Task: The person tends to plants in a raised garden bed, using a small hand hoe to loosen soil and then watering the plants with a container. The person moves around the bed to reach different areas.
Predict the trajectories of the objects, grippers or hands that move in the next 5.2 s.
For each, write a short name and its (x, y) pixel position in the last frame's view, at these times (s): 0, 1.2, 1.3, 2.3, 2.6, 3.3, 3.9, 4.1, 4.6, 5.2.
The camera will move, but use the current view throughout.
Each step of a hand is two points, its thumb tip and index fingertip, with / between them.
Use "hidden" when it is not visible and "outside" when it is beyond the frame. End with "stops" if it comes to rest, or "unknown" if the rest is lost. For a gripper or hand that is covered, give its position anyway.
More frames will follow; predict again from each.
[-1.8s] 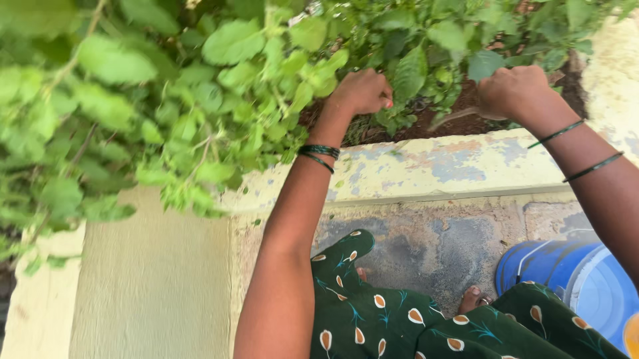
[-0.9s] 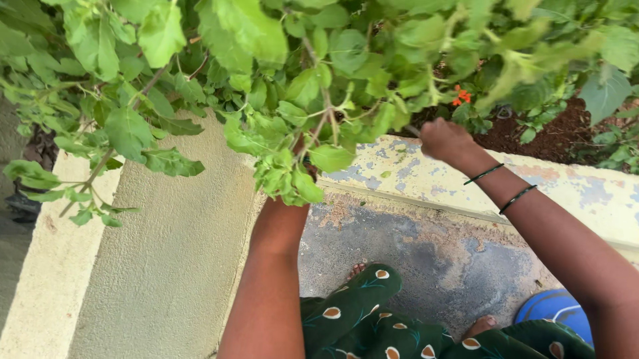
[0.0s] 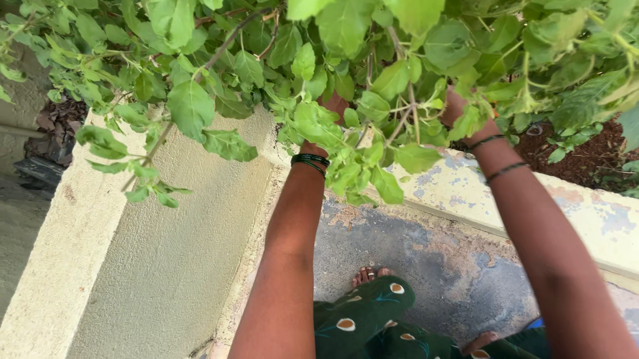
wooden stick: hidden (441, 124) (444, 123) (497, 115) (471, 133) (465, 136) (459, 139) (464, 137) (479, 134) (501, 128)
left hand: (340, 120)/(341, 108) (354, 122)/(357, 109) (355, 123)/(358, 109) (382, 124)/(389, 109) (385, 121)/(392, 106) (385, 120)/(393, 104) (379, 126)/(387, 109) (375, 127)/(383, 109) (370, 131)/(378, 112) (371, 131)/(379, 111)
right hand: (440, 102)/(440, 86) (480, 135)/(491, 136) (491, 129)/(501, 141) (510, 138)/(522, 144) (486, 148)/(481, 146) (486, 140)/(492, 140) (477, 149)/(484, 157) (481, 123)/(487, 133) (478, 124)/(487, 119) (564, 126)/(544, 123)

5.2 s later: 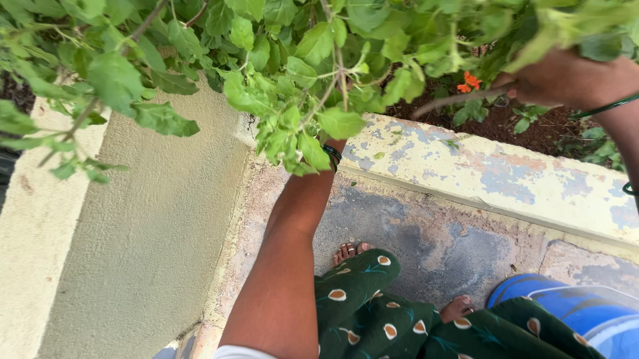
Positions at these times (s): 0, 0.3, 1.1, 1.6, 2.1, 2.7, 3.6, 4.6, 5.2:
wooden stick: (464, 98) (437, 134) (490, 131) (488, 129) (436, 119) hidden hidden hidden hidden
left hand: (342, 107)/(350, 86) (370, 95)/(383, 76) (366, 89)/(393, 65) (361, 65)/(379, 46) (359, 77)/(366, 52) (351, 88)/(359, 65) (354, 94)/(362, 72) (341, 94)/(348, 71) (346, 93)/(349, 67)
right hand: (521, 93)/(504, 91) (476, 125)/(466, 125) (540, 100)/(551, 115) (527, 116)/(535, 123) (477, 116)/(466, 114) (452, 78)/(457, 72) (461, 111)/(465, 90) (436, 87)/(443, 67) (428, 82)/(433, 63)

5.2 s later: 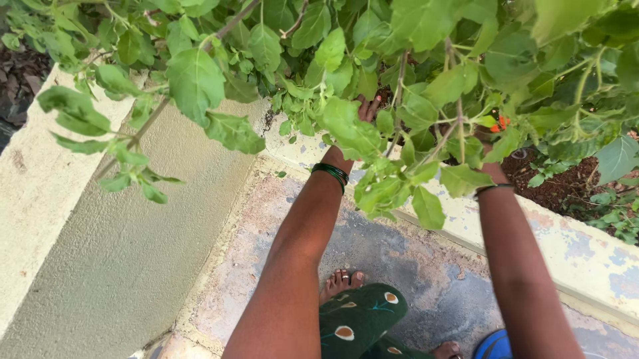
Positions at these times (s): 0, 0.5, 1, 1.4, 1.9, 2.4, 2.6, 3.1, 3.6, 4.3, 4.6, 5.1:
left hand: (365, 124)/(373, 99) (376, 119)/(379, 98) (340, 97)/(341, 76) (283, 128)/(287, 103) (275, 118)/(280, 101) (287, 108)/(295, 104) (289, 104)/(297, 99) (281, 118)/(298, 94) stops
right hand: (448, 129)/(456, 112) (452, 138)/(460, 120) (470, 122)/(472, 124) (399, 89)/(401, 72) (409, 93)/(411, 78) (426, 102)/(427, 87) (412, 100)/(415, 86) (423, 92)/(427, 78) (398, 101)/(398, 89) (418, 112)/(417, 99) (431, 101)/(432, 95) (450, 86)/(455, 79)

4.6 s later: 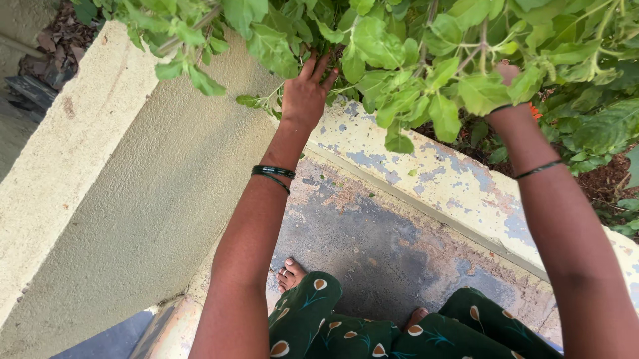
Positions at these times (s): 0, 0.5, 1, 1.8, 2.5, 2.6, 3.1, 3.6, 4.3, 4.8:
left hand: (316, 95)/(337, 69) (318, 96)/(337, 73) (318, 95)/(339, 72) (318, 93)/(337, 71) (315, 91)/(328, 75) (333, 74)/(340, 69) (317, 94)/(334, 75) (343, 57)/(344, 47) (330, 76)/(341, 59) (359, 84)/(352, 59)
right hand: (468, 91)/(470, 85) (489, 76)/(495, 70) (478, 79)/(484, 72) (443, 89)/(449, 83) (444, 81)/(452, 72) (420, 85)/(426, 76) (457, 86)/(466, 76) (446, 94)/(454, 83) (465, 124)/(472, 113) (496, 132)/(499, 142)

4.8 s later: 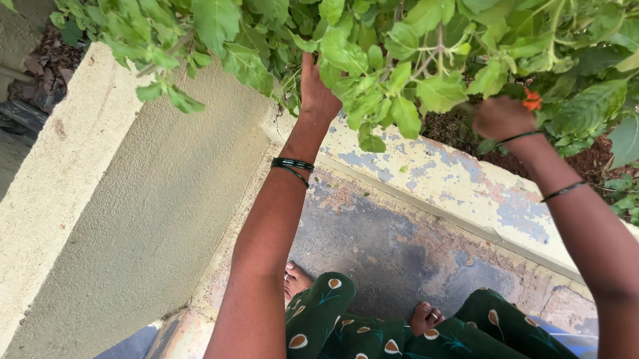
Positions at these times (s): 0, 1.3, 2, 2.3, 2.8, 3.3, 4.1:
left hand: (348, 83)/(340, 60) (350, 88)/(343, 60) (339, 88)/(349, 72) (350, 78)/(351, 47) (344, 80)/(345, 54) (344, 83)/(342, 64) (340, 86)/(338, 65)
right hand: (485, 120)/(488, 128) (431, 99)/(432, 90) (454, 111)/(458, 103) (441, 110)/(444, 102) (429, 127)/(431, 118) (462, 103)/(466, 95) (460, 112)/(461, 101)

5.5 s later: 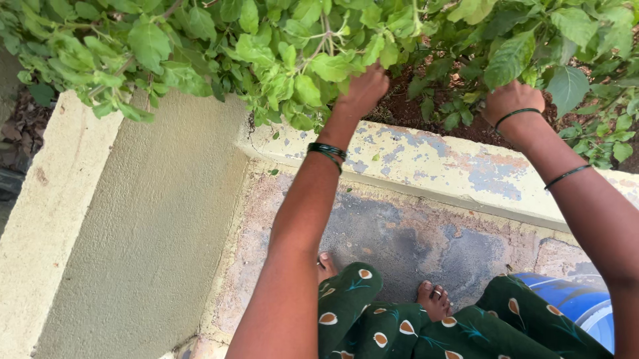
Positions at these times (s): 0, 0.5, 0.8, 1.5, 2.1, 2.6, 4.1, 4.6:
wooden stick: hidden (479, 116) (602, 128) outside outside outside (571, 112) (551, 115)
left hand: (373, 87)/(379, 79) (412, 105)/(410, 105) (469, 137)/(476, 136) (521, 83)/(524, 67) (608, 132)/(606, 124) (552, 63)/(544, 53) (525, 14)/(545, 6) outside
right hand: (489, 105)/(500, 108) (503, 131)/(504, 132) outside outside outside outside (550, 138)/(558, 139) (552, 141)/(547, 139)

